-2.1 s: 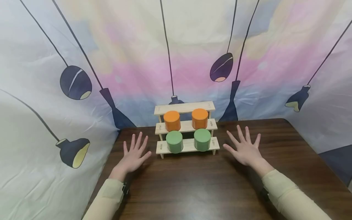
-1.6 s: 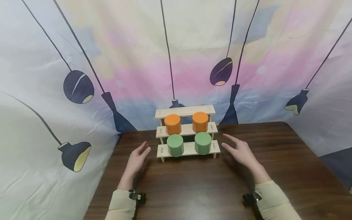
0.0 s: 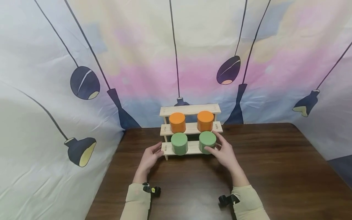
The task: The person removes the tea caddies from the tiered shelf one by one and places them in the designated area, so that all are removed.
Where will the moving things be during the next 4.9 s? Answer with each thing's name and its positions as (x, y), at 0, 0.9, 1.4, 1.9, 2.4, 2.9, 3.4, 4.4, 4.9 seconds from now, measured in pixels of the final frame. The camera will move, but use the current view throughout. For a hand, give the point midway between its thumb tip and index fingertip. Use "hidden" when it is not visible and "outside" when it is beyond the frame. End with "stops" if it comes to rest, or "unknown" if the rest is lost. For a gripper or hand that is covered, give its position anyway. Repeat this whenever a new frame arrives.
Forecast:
green tea caddy: (207, 142) (210, 144) (215, 144) (226, 142) (232, 146) (234, 161) stops
right hand: (204, 139) (206, 141) (212, 141) (225, 139) (231, 143) (231, 158) (232, 160) stops

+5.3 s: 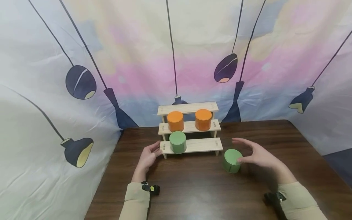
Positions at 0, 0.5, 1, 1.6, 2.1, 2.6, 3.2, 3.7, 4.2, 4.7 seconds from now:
right hand: (230, 150) (216, 139) (197, 139) (184, 139) (178, 140) (174, 139) stops

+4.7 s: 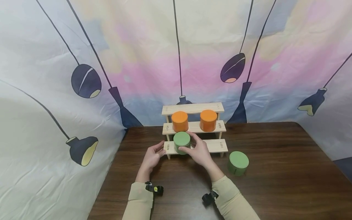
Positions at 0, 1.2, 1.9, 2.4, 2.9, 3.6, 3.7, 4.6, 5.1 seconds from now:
green tea caddy: (182, 143) (187, 144) (234, 144) (259, 148) (264, 162) (259, 166) stops
right hand: (178, 140) (183, 140) (229, 140) (258, 145) (262, 159) (255, 164) stops

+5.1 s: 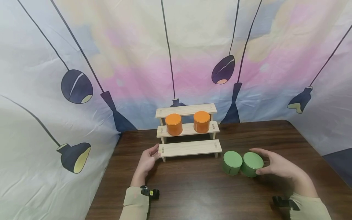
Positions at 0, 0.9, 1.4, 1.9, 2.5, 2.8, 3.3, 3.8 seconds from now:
left hand: (155, 149) (155, 149) (154, 148) (152, 136) (154, 128) stops
right hand: (249, 162) (247, 152) (241, 147) (223, 132) (202, 120) (198, 118) stops

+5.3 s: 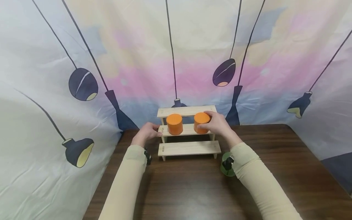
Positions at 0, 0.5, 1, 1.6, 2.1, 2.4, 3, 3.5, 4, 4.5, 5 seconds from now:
orange tea caddy: (202, 123) (202, 123) (204, 122) (216, 122) (238, 124) (250, 130) (267, 146) (271, 159) (269, 164) stops
right hand: (197, 119) (197, 119) (199, 119) (212, 119) (237, 121) (251, 127) (266, 145) (269, 158) (268, 163) stops

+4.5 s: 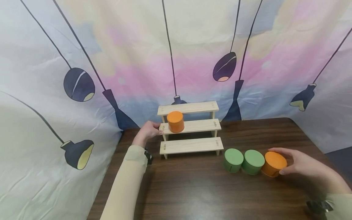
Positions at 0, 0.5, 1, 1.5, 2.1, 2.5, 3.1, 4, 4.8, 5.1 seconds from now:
right hand: (270, 162) (270, 161) (269, 152) (259, 136) (230, 130) (203, 131) (177, 121) (170, 117) stops

